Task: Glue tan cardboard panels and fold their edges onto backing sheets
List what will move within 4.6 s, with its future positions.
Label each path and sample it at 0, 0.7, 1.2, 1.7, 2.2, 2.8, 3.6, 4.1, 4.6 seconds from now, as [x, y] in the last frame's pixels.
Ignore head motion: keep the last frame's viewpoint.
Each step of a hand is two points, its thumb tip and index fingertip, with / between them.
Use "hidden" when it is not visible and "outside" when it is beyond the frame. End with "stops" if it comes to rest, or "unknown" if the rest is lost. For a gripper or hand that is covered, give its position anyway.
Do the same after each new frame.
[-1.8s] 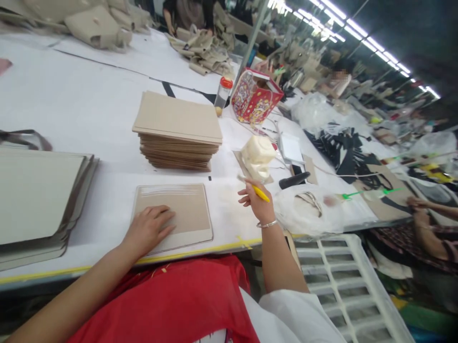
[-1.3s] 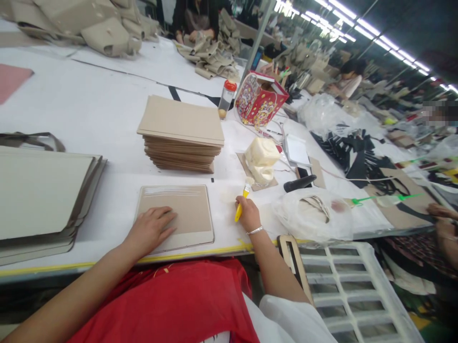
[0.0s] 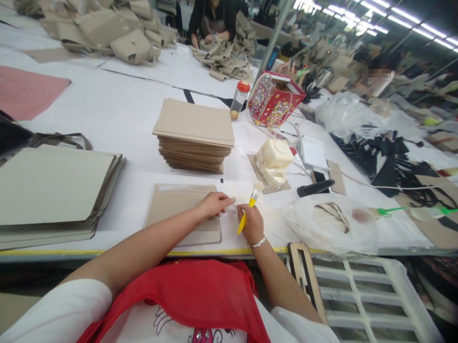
yellow-handled glue brush: [248, 212] [224, 201] [206, 203] [214, 186] [214, 185] [217, 184] [229, 207] [232, 214] [251, 209]
translucent strip: [233, 207] [186, 194] [176, 194] [180, 188] [182, 188] [186, 188] [182, 191] hidden hidden
grey backing sheet: [57, 183] [57, 183] [57, 183] [57, 183] [57, 183] [57, 183] [44, 187] [176, 218] [186, 211]
left hand: [234, 200]/[232, 204] [162, 193]/[166, 197] [152, 195]/[157, 197] [158, 189]/[157, 196] [159, 188]/[155, 195] [160, 187]/[155, 194] [65, 225]/[69, 214] [202, 250]/[207, 243] [210, 248]/[208, 241]
right hand: [240, 211]/[238, 209] [211, 204]/[216, 198] [195, 203]/[198, 200] [204, 186]/[210, 183] [205, 186]/[210, 182] [206, 186]/[211, 181] [218, 207]/[222, 201] [223, 214]/[225, 207] [242, 204]/[246, 192]

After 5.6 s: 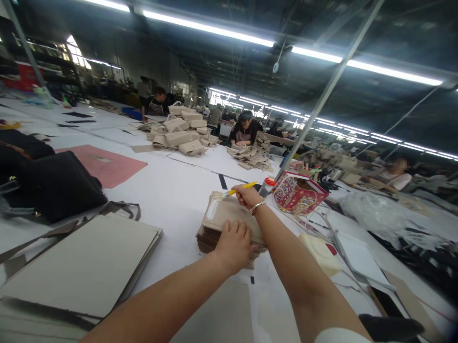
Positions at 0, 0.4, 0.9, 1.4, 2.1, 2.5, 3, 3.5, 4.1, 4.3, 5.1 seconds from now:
yellow-handled glue brush: [240, 189] [283, 205] [290, 248] [286, 237] [309, 255] [296, 330] outside outside outside outside outside
tan cardboard panel: [230, 213] [230, 213] [230, 213] [230, 213] [236, 180] [220, 257] [206, 334] [206, 323] [203, 319] [207, 320] [207, 317]
left hand: [257, 246]/[251, 228] [254, 238]/[248, 236] [249, 239]/[248, 239] [250, 238]/[247, 239] [242, 209]/[236, 197] [215, 314]/[204, 280] [157, 342]/outside [166, 317]/[160, 332] stops
right hand: [234, 188]/[234, 191] [276, 202]/[278, 206] [283, 249]/[274, 242] [284, 235]/[282, 231] [293, 249]/[297, 244] [272, 320]/[284, 316] outside outside outside outside outside/[253, 341]

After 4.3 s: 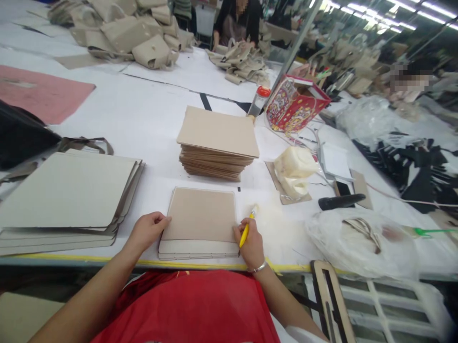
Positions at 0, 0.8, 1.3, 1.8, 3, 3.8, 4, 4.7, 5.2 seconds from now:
yellow-handled glue brush: [247, 229] [245, 225] [243, 225] [215, 194] [265, 213] [266, 216] [272, 217] [241, 201] [236, 196]
translucent strip: hidden hidden hidden hidden hidden [251, 212] [255, 211] [204, 199] [202, 196]
left hand: [170, 218]/[164, 227] [169, 219]/[163, 225] [166, 219]/[160, 223] [198, 231]/[200, 221] [199, 234]/[203, 219] [254, 211]/[248, 212] [254, 214]/[251, 216] [176, 199]/[172, 194] [177, 196]/[172, 187]
right hand: [236, 227]/[241, 223] [234, 227]/[238, 221] [230, 226]/[236, 219] [212, 187]/[206, 192] [261, 219]/[258, 214] [257, 217]/[255, 214] [258, 220]/[261, 213] [228, 201]/[235, 197] [226, 197]/[232, 192]

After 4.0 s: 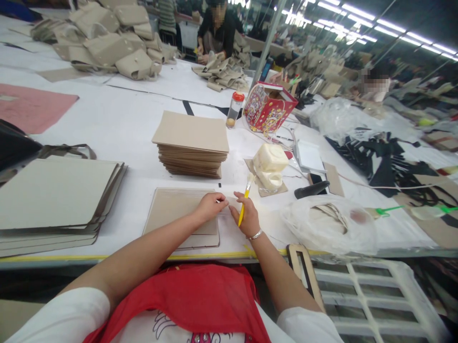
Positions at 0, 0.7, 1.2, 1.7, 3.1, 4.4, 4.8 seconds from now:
yellow-handled glue brush: [244, 204] [217, 192] [214, 189] [216, 189] [262, 207] [303, 187] [265, 153]
translucent strip: [230, 200] [184, 193] [183, 191] [184, 191] [194, 196] hidden hidden
grey backing sheet: [57, 191] [57, 191] [57, 191] [57, 191] [123, 215] [184, 220] [184, 220]
left hand: [229, 202]/[227, 205] [157, 195]/[153, 190] [158, 192]/[154, 185] [159, 192]/[154, 185] [136, 248]/[153, 241] [184, 244]/[191, 221] [211, 158]/[212, 138]
right hand: [232, 207]/[234, 201] [206, 193]/[212, 189] [206, 191]/[211, 186] [208, 190]/[212, 186] [261, 209]/[263, 198] [295, 179]/[295, 184] unknown

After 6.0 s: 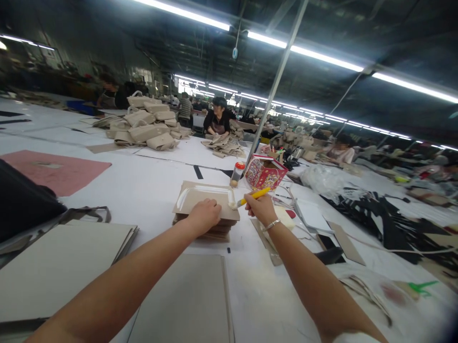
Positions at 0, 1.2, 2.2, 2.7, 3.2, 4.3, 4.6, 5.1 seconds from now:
yellow-handled glue brush: [250, 197] [257, 267] [229, 302] [229, 296] [229, 295] [225, 286] [242, 284] [222, 315]
tan cardboard panel: [207, 199] [194, 235] [184, 293] [184, 289] stops
left hand: [219, 218]/[217, 212] [180, 280]/[176, 262] [142, 293]/[136, 307] [145, 292]/[138, 305] [149, 293]/[141, 307] [143, 295]/[136, 302] [144, 296]/[139, 300] [137, 341]/[135, 315]
right hand: [245, 196]/[245, 200] [241, 264]/[247, 258] [216, 299]/[222, 294] [216, 295]/[221, 291] [219, 296]/[222, 290] [213, 296]/[221, 286] [230, 285]/[237, 277] [210, 332]/[211, 319]

